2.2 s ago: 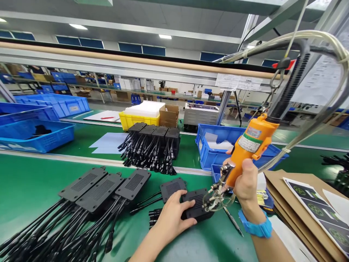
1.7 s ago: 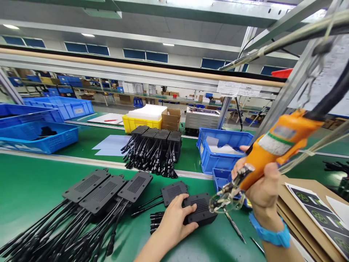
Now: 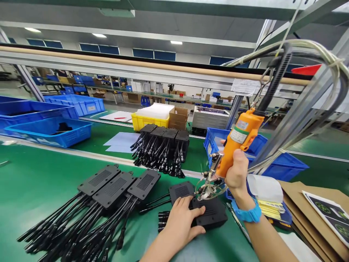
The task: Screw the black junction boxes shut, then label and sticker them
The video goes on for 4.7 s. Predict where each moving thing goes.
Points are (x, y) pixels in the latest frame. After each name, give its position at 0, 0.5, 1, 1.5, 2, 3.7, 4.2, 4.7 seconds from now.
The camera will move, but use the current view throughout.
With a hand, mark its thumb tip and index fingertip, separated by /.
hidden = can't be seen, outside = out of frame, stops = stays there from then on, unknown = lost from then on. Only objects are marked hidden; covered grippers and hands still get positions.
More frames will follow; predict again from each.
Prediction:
orange electric screwdriver: (238, 140) (235, 146) (276, 137) (252, 159) (285, 131) (238, 156) (245, 171) (285, 148)
black junction box with cables: (208, 211) (208, 212) (208, 210) (205, 210) (208, 212) hidden hidden (181, 192)
right hand: (238, 148)/(222, 145) (233, 158)/(218, 155) (276, 153)/(246, 148) (250, 174)/(230, 168) (286, 150)/(244, 140) (235, 170)/(218, 160) (240, 186)/(218, 171) (282, 161)/(253, 152)

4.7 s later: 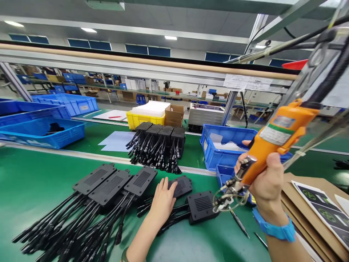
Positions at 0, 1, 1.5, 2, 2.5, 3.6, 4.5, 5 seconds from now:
orange electric screwdriver: (272, 140) (279, 131) (240, 139) (240, 147) (249, 130) (267, 132) (244, 167) hidden
left hand: (173, 196)/(178, 183) (199, 224)/(199, 204) (197, 225)/(199, 204) (198, 227)/(199, 204) (198, 227)/(199, 202) (199, 225)/(199, 205) (199, 225)/(199, 207) (198, 225)/(199, 204)
right hand: (269, 152)/(244, 145) (276, 147)/(249, 141) (240, 147)/(225, 144) (238, 156)/(223, 149) (247, 140)/(228, 135) (266, 148)/(238, 142) (237, 179)/(223, 169) unknown

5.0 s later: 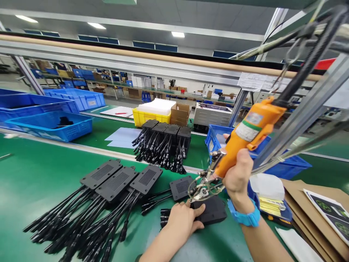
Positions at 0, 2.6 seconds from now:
black junction box with cables: (208, 210) (186, 184)
left hand: (203, 228)/(204, 206) (188, 205)/(191, 190)

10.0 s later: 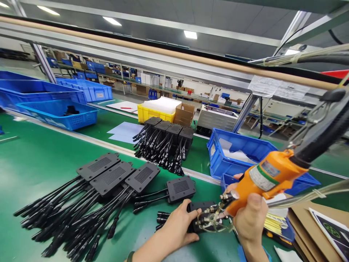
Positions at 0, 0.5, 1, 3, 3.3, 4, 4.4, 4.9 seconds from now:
orange electric screwdriver: (261, 181) hidden hidden (248, 191) (314, 196) (264, 168) (264, 169) (250, 169)
black junction box with cables: (203, 216) (206, 216) (206, 218) (201, 213) (191, 190) (183, 185) stops
left hand: (197, 243)/(201, 213) (196, 241)/(202, 211) (199, 241)/(203, 211) (199, 240)/(202, 212) (182, 206)/(186, 185) (197, 239)/(201, 213) stops

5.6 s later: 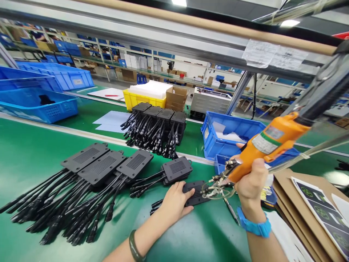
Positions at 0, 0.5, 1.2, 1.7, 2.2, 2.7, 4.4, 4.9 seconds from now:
orange electric screwdriver: (261, 147) (250, 159) (249, 151) (244, 164) (238, 152) (232, 142) (242, 147) (242, 153)
left hand: (191, 209)/(193, 190) (190, 210)/(193, 189) (192, 210)/(194, 189) (192, 211)/(194, 191) (193, 212)/(197, 192) (192, 212)/(197, 192) (196, 210)/(200, 194) (197, 214)/(197, 192)
right hand: (258, 157)/(238, 147) (244, 169)/(229, 159) (246, 162)/(228, 152) (237, 174)/(222, 164) unknown

